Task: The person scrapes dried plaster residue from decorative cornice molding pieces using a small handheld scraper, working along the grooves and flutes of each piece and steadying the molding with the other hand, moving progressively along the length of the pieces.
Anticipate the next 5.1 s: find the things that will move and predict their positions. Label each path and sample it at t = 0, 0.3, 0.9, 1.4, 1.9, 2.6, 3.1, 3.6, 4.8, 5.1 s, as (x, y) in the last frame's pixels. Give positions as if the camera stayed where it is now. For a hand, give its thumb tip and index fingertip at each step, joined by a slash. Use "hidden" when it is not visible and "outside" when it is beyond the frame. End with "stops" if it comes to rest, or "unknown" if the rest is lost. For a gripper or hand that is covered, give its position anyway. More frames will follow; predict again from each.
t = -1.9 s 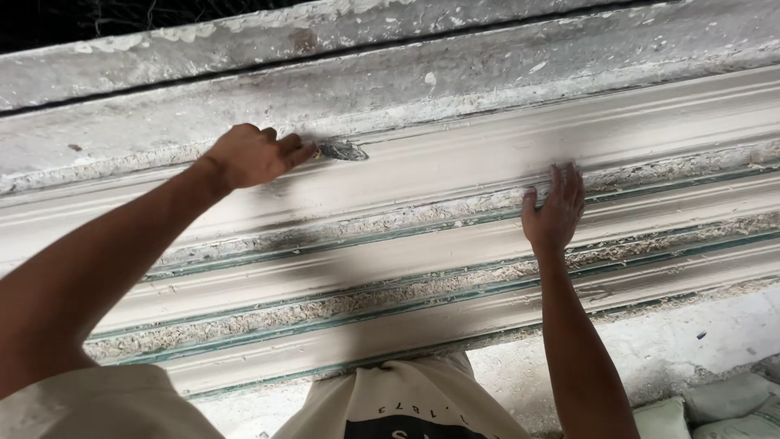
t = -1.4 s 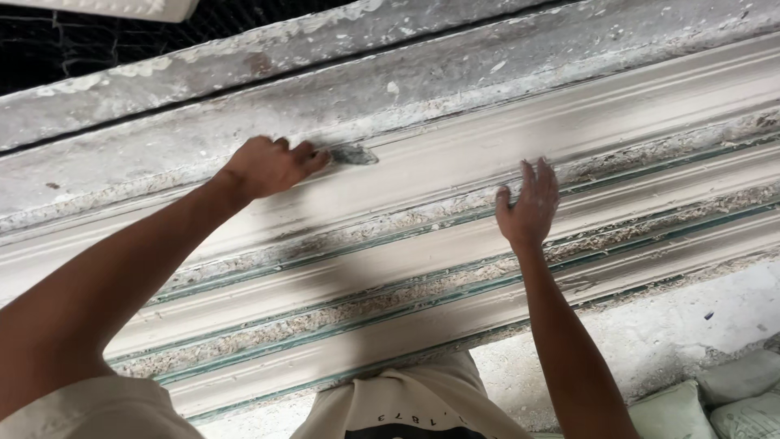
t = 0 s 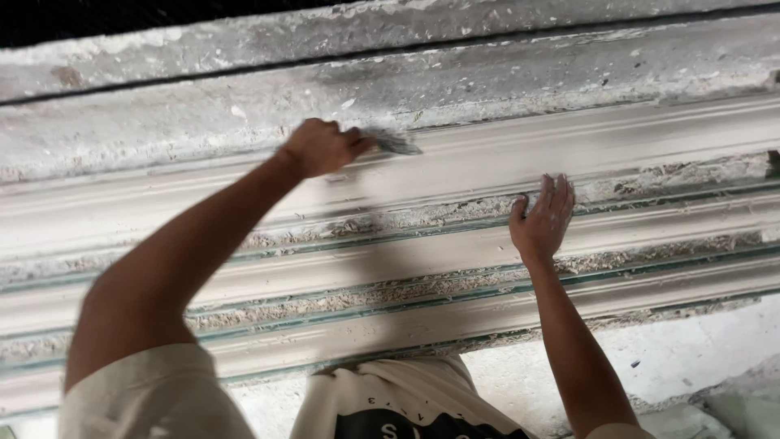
small metal scraper: (380, 141) (337, 144) (398, 139) (453, 133) (501, 131) (567, 111) (563, 117) (507, 126) (645, 107) (538, 167)
left hand: (350, 146)/(368, 135) (308, 150)/(329, 136) (369, 143)/(388, 131) (422, 137)/(438, 126) (471, 133)/(483, 123) (560, 106)/(548, 108) (547, 113)/(539, 118) (475, 133)/(498, 118) (615, 107)/(627, 101) (524, 192)/(518, 168)
right hand: (525, 198)/(549, 175) (529, 197)/(550, 174) (527, 199)/(550, 175) (527, 202)/(550, 176) (525, 202)/(550, 173) (505, 203)/(534, 178) (642, 191)/(679, 170) (635, 187)/(668, 163) (643, 187)/(676, 161) (642, 182)/(674, 156)

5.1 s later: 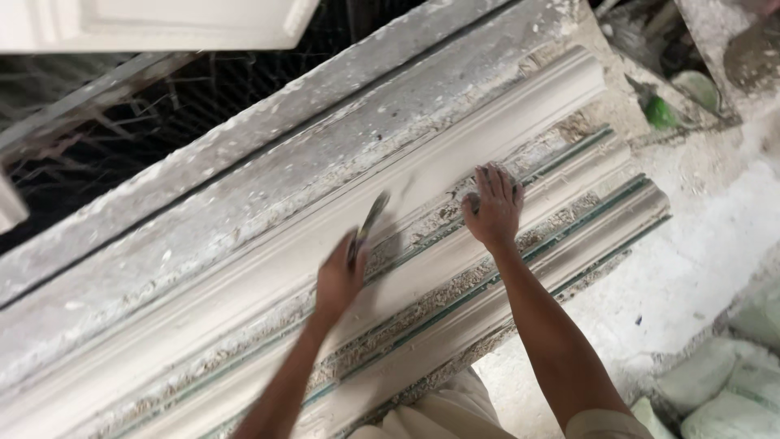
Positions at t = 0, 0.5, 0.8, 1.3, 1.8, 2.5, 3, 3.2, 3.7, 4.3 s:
small metal scraper: (368, 224) (317, 352) outside outside outside outside outside outside outside outside
left hand: (364, 252)/(353, 232) (332, 377)/(307, 363) outside outside outside outside outside outside outside outside
right hand: (466, 195)/(478, 163) (455, 185)/(470, 149) (379, 259)/(377, 232) outside outside outside outside outside outside outside

